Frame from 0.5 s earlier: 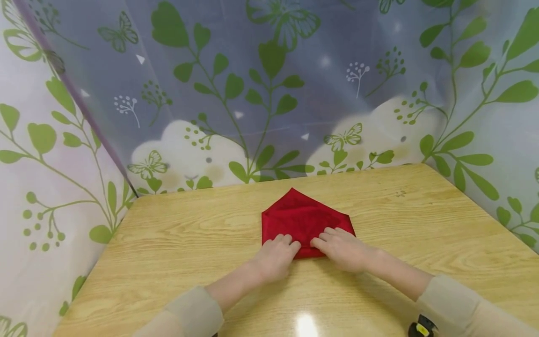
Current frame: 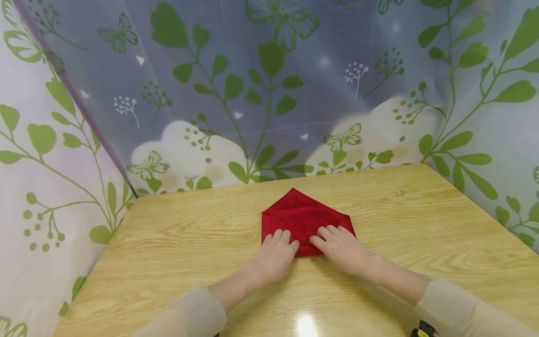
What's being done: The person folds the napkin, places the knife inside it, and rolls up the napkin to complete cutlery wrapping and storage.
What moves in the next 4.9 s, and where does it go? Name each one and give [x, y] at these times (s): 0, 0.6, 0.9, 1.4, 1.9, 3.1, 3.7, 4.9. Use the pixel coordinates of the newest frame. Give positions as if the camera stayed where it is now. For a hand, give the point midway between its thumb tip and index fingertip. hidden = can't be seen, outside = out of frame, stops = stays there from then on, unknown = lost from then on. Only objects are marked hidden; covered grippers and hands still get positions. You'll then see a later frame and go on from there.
right hand: [316, 243] [319, 244] [320, 243] [317, 241] [317, 240] [315, 237] [315, 232] [314, 237]

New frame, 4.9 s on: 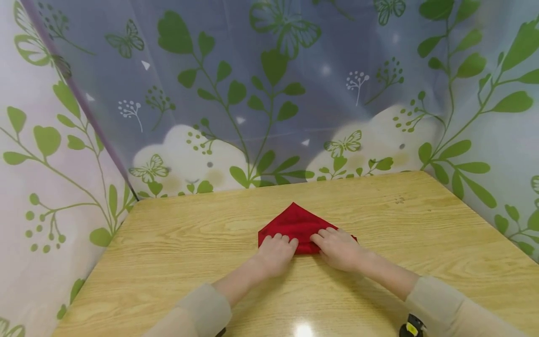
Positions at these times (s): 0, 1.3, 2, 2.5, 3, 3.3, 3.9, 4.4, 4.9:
left hand: [289, 248] [289, 248] [289, 246] [289, 240] [287, 240] [287, 240] [287, 236] [287, 237] [285, 241]

